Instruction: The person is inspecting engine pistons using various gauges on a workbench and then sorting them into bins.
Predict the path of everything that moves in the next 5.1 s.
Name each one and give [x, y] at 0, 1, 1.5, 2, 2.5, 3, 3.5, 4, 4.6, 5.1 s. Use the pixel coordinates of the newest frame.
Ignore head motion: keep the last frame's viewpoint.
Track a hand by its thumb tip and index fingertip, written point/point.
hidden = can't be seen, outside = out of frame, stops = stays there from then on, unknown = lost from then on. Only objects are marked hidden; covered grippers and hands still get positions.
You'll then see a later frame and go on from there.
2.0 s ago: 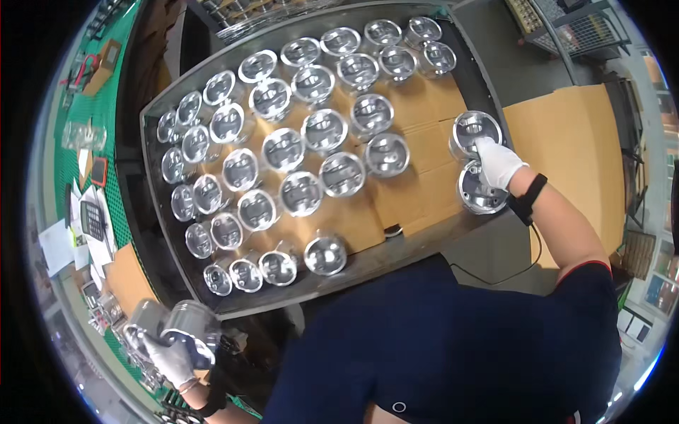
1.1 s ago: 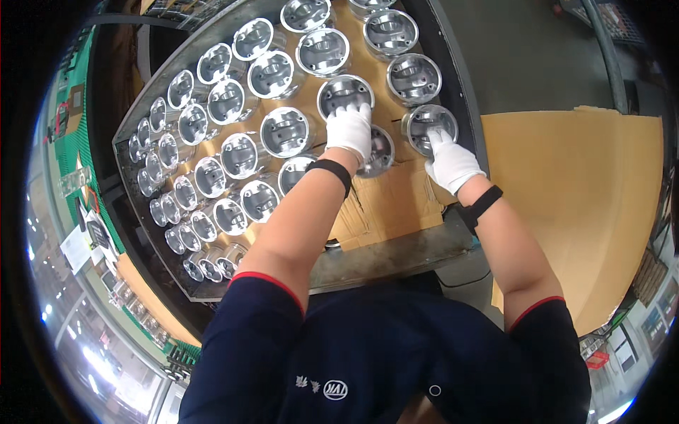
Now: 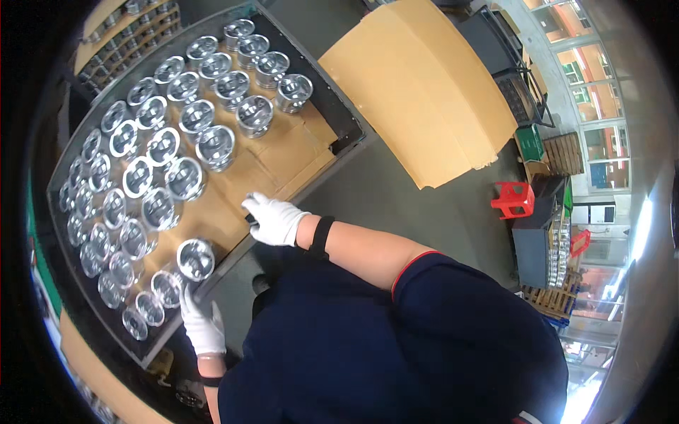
aluminium piston: hidden hidden hidden hidden hidden outside [118, 395] [202, 211] [225, 238] [221, 231]
aluminium piston: hidden hidden hidden outside outside outside [139, 385] [249, 212] [254, 196] [256, 201]
aluminium piston: hidden hidden hidden hidden [111, 401] [182, 313] [298, 163] [301, 171] [295, 161] [295, 161]
aluminium piston: hidden hidden hidden hidden hidden [147, 264] [320, 125] [321, 138] stops
right hand: [255, 231]/[248, 206] [98, 365]/[85, 361] unknown

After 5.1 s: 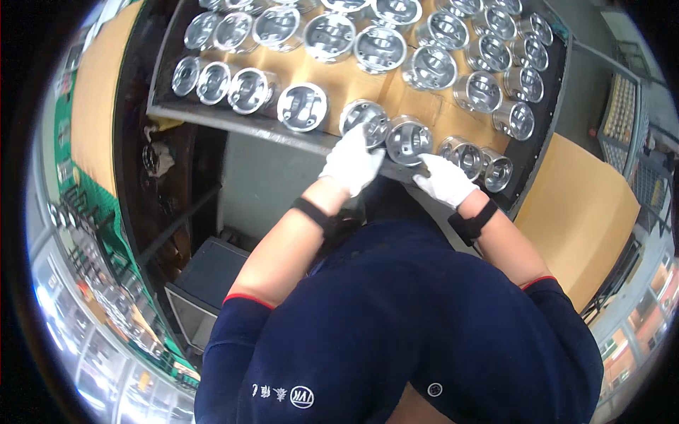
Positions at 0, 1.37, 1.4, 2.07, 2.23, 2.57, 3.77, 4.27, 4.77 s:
square creased cardboard sheet: hidden hidden hidden hidden hidden hidden [163, 263] [163, 258] [181, 304]
left hand: [383, 151]/[365, 126] [275, 337]/[279, 340] [274, 336]/[279, 339] [279, 329]/[286, 327] [282, 331]/[287, 329] [293, 326]/[299, 325] [267, 312]/[267, 312] [259, 312]/[257, 312] [257, 309]/[257, 309]
right hand: [417, 177]/[421, 159] [211, 284]/[206, 274] [208, 285]/[203, 276] [173, 266]/[178, 259] [174, 264]/[177, 253] [181, 263]/[184, 257] [154, 254]/[158, 251] [166, 238]/[172, 233] [170, 282]/[171, 284]

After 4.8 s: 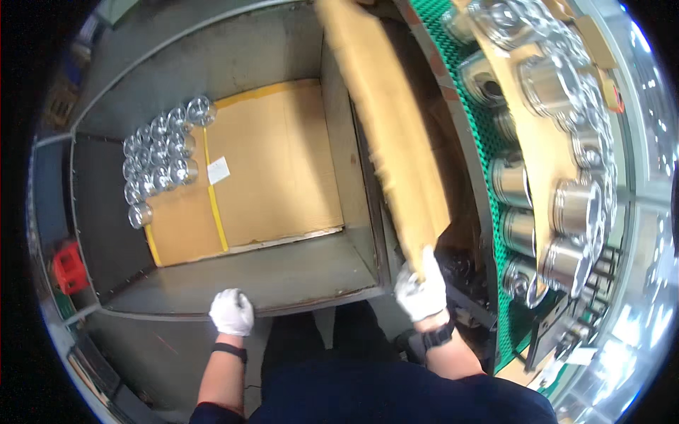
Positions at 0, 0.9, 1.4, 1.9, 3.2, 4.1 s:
square creased cardboard sheet: [390, 132] [318, 322] [385, 419] outside [418, 414] [417, 423]
left hand: [240, 296]/[239, 294] [174, 270]/[198, 259] [282, 355]/[304, 346] outside [394, 406]/[380, 395] [359, 410]/[350, 393]
right hand: [426, 247]/[422, 258] [326, 421]/[324, 406] outside outside [363, 423]/[358, 420] outside/[357, 423]

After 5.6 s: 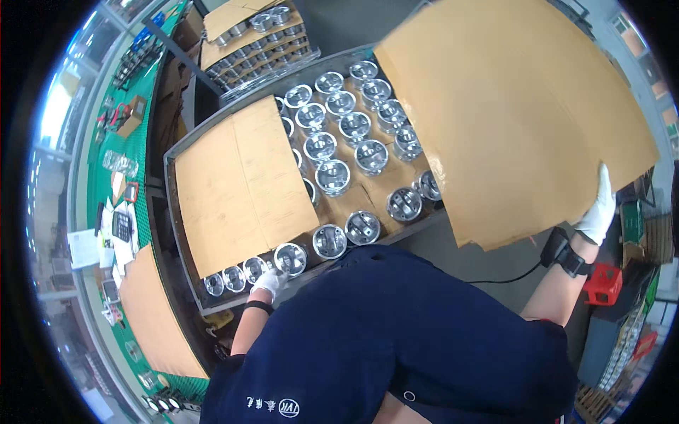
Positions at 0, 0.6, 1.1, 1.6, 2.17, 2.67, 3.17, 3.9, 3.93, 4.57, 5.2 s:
large cardboard sheet: [515, 117] [360, 139] [368, 137] [366, 133] [338, 157] [338, 157] [338, 157] hidden hidden hidden hidden
worn cardboard sheet: hidden hidden hidden hidden hidden hidden hidden hidden hidden outside [255, 421]
left hand: [294, 273]/[288, 270] [291, 335]/[285, 336] [299, 338]/[291, 342] [301, 334]/[295, 337] [345, 354]/[343, 357] [375, 388]/[377, 389] outside [409, 423]/[408, 423] [411, 423]/[410, 423] stops
right hand: [601, 177]/[598, 168] [391, 189]/[387, 189] [412, 189]/[410, 191] [416, 178]/[410, 179] [376, 187]/[371, 167] [366, 214]/[366, 202] [311, 344]/[298, 336] [281, 420]/[280, 416] [278, 421]/[278, 417] [263, 420]/outside [243, 405]/[236, 406]

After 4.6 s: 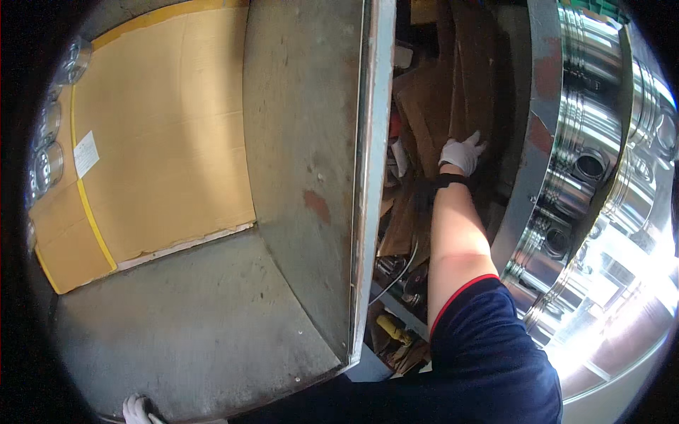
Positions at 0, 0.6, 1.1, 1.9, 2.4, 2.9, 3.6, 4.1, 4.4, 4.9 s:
worn cardboard sheet: [475, 79] [467, 98] [445, 132] [409, 151] [425, 152] [418, 163] [357, 193] stops
cardboard sheet with torn edges: hidden hidden hidden hidden hidden hidden hidden [468, 90] [452, 106] [448, 188]
right hand: [456, 139]/[480, 132] [464, 171]/[479, 167] [413, 243]/[419, 239] [423, 233]/[431, 236] [449, 171]/[441, 173] [424, 221]/[408, 217] [498, 194]/[500, 181] [474, 125]/[468, 123] [491, 102]/[483, 105] [430, 274]/[414, 273]

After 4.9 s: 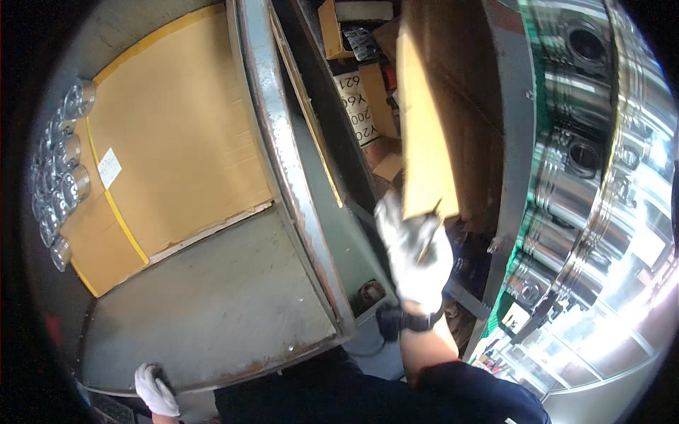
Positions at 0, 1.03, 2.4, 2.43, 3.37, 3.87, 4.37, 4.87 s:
cardboard sheet with torn edges: [440, 122] [191, 270] hidden hidden hidden hidden hidden hidden
brown cardboard sheet: hidden hidden [453, 105] [453, 105] [453, 105] [459, 87] [447, 108] [469, 133]
left hand: [157, 380]/[152, 372] [130, 404]/[120, 360] [266, 371]/[245, 344] [265, 374]/[242, 346] [269, 377]/[239, 349] [268, 376]/[239, 349] [270, 375]/[238, 350] [267, 368]/[238, 346]
right hand: [439, 221]/[420, 221] [420, 301]/[394, 302] [462, 173]/[455, 167] [454, 169]/[446, 163] [506, 90]/[498, 75] [423, 105]/[433, 105] [437, 127]/[426, 121] [476, 167]/[475, 175]

